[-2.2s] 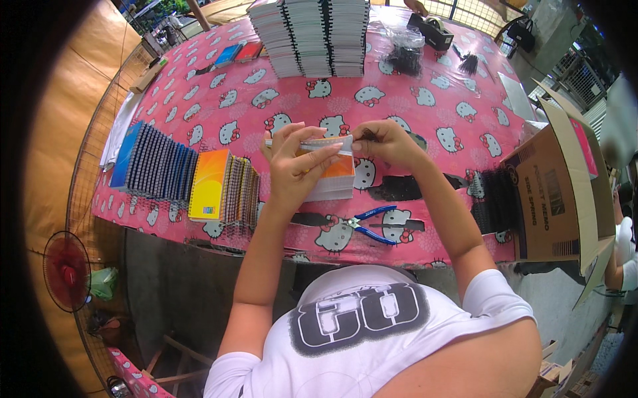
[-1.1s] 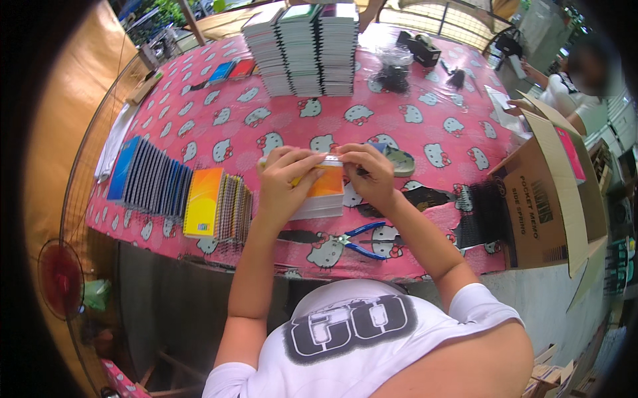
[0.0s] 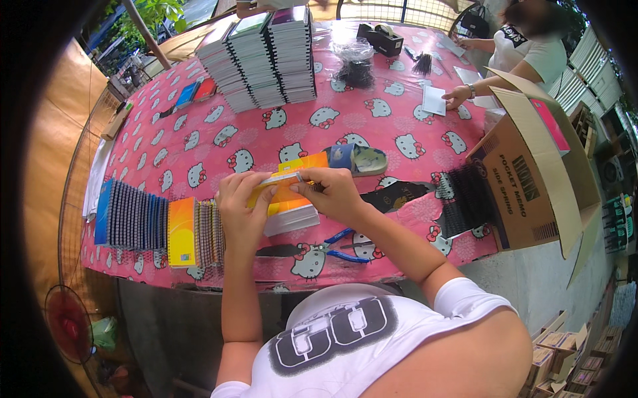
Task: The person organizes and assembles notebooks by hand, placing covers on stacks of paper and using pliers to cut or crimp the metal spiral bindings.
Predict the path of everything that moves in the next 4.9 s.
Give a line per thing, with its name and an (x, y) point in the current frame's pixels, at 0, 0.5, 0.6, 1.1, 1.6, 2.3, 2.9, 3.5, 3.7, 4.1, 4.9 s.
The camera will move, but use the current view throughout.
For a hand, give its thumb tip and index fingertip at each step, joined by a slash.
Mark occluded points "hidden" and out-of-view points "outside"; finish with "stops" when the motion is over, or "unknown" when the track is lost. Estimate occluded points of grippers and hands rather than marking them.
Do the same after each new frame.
yellow-orange pocket notebook: (276, 185) (272, 207) (269, 207) (273, 191) (282, 188) (277, 191) (278, 190) (282, 190) (285, 188) (278, 190) (276, 194)
yellow-orange notebook cover sheet: (305, 162) (305, 162) (298, 169) (282, 130) (278, 179) (267, 183) hidden hidden hidden hidden hidden
black spiral coil: hidden hidden hidden hidden hidden hidden (336, 165) (315, 174) (308, 173) (309, 176) (305, 179)
left hand: (271, 187)/(264, 177) (266, 206)/(262, 198) (264, 208)/(259, 199) (275, 193)/(269, 184) (278, 187)/(252, 162) (271, 192)/(257, 177) (287, 186)/(281, 180) (289, 185)/(283, 174) (291, 185)/(285, 173) (286, 187)/(282, 175) (289, 189)/(275, 181)
right hand: (293, 190)/(293, 175) (332, 158)/(331, 145) (321, 170)/(317, 156) (309, 132)/(308, 124) (311, 188)/(309, 162) (303, 188)/(301, 174) (318, 173)/(320, 159) (311, 178)/(303, 171) (310, 177)/(305, 163) (302, 184)/(300, 165) (295, 181)/(301, 175)

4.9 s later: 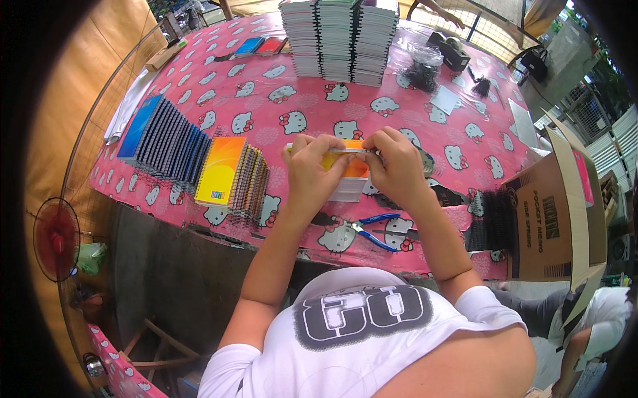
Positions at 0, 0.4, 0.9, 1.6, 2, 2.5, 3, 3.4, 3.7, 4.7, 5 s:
yellow-orange pocket notebook: (337, 158) (344, 153) (352, 158) (337, 157) (346, 152) (334, 153) (333, 151) (323, 146) (291, 153) (221, 173) (217, 173)
black spiral coil: (371, 152) (410, 160) (393, 154) (347, 141) (348, 136) (348, 158) (346, 154) (330, 143) (302, 154) (239, 180) (232, 174)
blue slide sandal: (423, 162) (400, 150) (426, 121) (351, 115) (405, 144) stops
blue-handled cutting pliers: (370, 229) (370, 229) (370, 229) (370, 229) (370, 229) (382, 206) (366, 192) (382, 222) (381, 234) stops
left hand: (350, 157)/(340, 145) (354, 156)/(347, 139) (353, 149)/(347, 130) (310, 140)/(306, 120) (319, 137)/(315, 124) (344, 180)/(336, 171) (339, 173)/(336, 166) (322, 166)/(314, 159) (319, 190)/(312, 178) (179, 191)/(187, 184) (139, 180)/(131, 176)
right hand: (362, 151)/(368, 148) (413, 169)/(420, 153) (404, 134)/(397, 106) (366, 125)/(358, 103) (420, 159)/(421, 140) (385, 226)/(389, 196) (382, 205)/(374, 187) (384, 231)/(383, 215) (315, 197)/(292, 170) (233, 143)/(235, 131) (304, 159)/(296, 142)

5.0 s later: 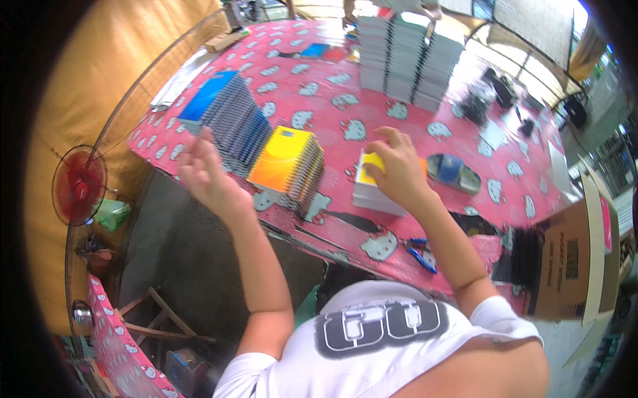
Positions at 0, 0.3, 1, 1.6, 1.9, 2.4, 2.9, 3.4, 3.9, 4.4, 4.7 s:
yellow-orange pocket notebook: (377, 167) (406, 166) (390, 173) (404, 151) (403, 151) (418, 168) (427, 158) (433, 155) (431, 157) (424, 158) (422, 163)
black spiral coil: hidden hidden hidden hidden hidden hidden (507, 236) (452, 176) (435, 175) (431, 167) (427, 166)
left hand: (202, 143)/(192, 138) (273, 142)/(276, 122) (333, 146)/(338, 139) (340, 150)/(347, 148) (363, 148)/(362, 123) (393, 163)/(391, 133) (417, 165)/(412, 158) (412, 167)/(406, 162) stops
right hand: (367, 165)/(363, 147) (369, 186)/(357, 175) (371, 183)/(358, 167) (383, 153)/(379, 139) (426, 159)/(439, 135) (405, 173)/(414, 159) (501, 234)/(509, 234) (439, 169)/(441, 165) (422, 179)/(425, 169) (423, 167)/(427, 162) (422, 165)/(426, 159)

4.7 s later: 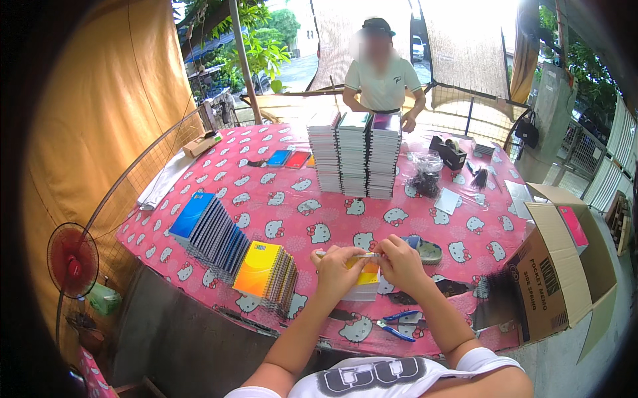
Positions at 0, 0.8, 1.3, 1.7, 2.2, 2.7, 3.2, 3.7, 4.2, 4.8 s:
blue slide sandal: (419, 250) (411, 250) (430, 233) (416, 228) (357, 231) (410, 256) stops
blue-handled cutting pliers: (396, 324) (396, 324) (396, 324) (396, 324) (396, 324) (396, 324) (391, 319) (381, 292) (372, 293) (416, 317)
yellow-orange pocket notebook: (355, 264) (353, 264) (358, 268) (362, 269) (356, 268) (358, 257) (355, 262) (357, 260) (314, 254) (257, 266)
black spiral coil: (380, 256) (401, 270) (399, 267) (394, 260) (366, 258) (356, 243) (369, 261) (368, 259) (304, 238) (239, 262)
stack of unbound yellow-orange notebooks: (362, 284) (362, 284) (362, 284) (362, 284) (362, 284) (362, 284) (362, 284) (362, 284) (362, 284) (353, 274)
left hand: (368, 259)/(362, 253) (362, 266)/(356, 255) (361, 264)/(353, 251) (360, 263)/(352, 249) (332, 258)/(324, 241) (343, 250)/(334, 248) (362, 282)/(357, 277) (359, 278)/(356, 273) (290, 261)/(281, 269) (232, 272)/(225, 264)
right hand: (375, 256)/(378, 250) (416, 235)/(423, 228) (408, 242)/(408, 213) (400, 244)/(397, 216) (374, 238)/(362, 214) (424, 266)/(432, 246) (395, 330)/(398, 305) (386, 307)/(390, 281) (385, 301)/(379, 290) (384, 268)/(392, 255)

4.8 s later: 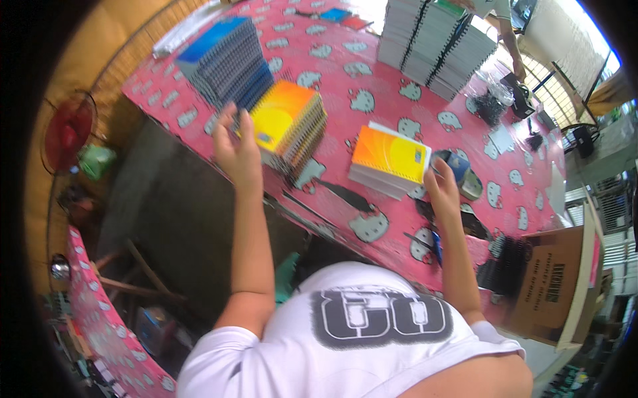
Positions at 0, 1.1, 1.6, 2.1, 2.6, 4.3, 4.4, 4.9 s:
stack of unbound yellow-orange notebooks: (390, 162) (399, 166) (401, 166) (409, 168) (415, 169) (394, 156) stops
left hand: (243, 119)/(235, 108) (379, 155)/(361, 141) (378, 156)/(359, 142) (373, 150)/(355, 141) (388, 149)/(382, 150) (385, 178)/(374, 127) stops
right hand: (425, 170)/(434, 159) (437, 154)/(426, 157) (437, 157)/(428, 156) (450, 166)/(440, 161) (451, 169)/(439, 161) (386, 183)/(429, 142) (385, 182)/(423, 143) (389, 181)/(423, 146)

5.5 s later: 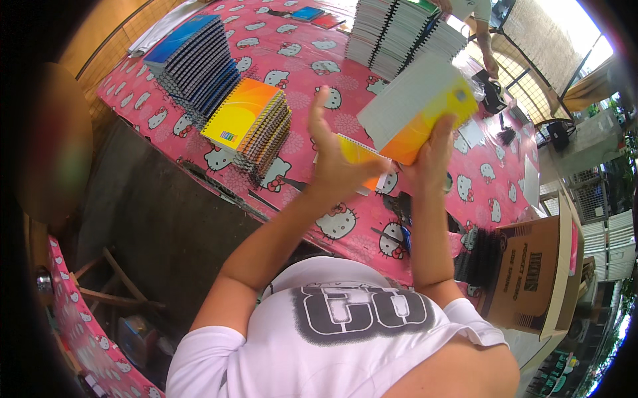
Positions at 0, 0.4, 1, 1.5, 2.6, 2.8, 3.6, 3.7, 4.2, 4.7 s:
stack of unbound yellow-orange notebooks: (417, 109) (358, 158) (357, 157) (366, 159) (354, 182) stops
yellow-orange pocket notebook: hidden (363, 153) (361, 151) (371, 152) (363, 170) (363, 170) (363, 170) (363, 170) (363, 170) (343, 164)
left hand: (384, 149)/(325, 90) (322, 123)/(320, 131) (333, 118)/(351, 140) (346, 126)/(343, 141) (323, 132)/(320, 139) (318, 140)/(320, 137) (189, 111)/(225, 103) (185, 114)/(221, 104) (159, 108)/(197, 87) (288, 107)/(314, 107)
right hand: (450, 116)/(423, 94) (354, 155)/(359, 134) (396, 147)/(375, 155) (399, 150)/(380, 150) (394, 162)/(421, 145) (335, 189)/(330, 148) (264, 122)/(267, 129) (248, 125)/(254, 128) (334, 185)/(325, 161) (344, 187)/(330, 170)

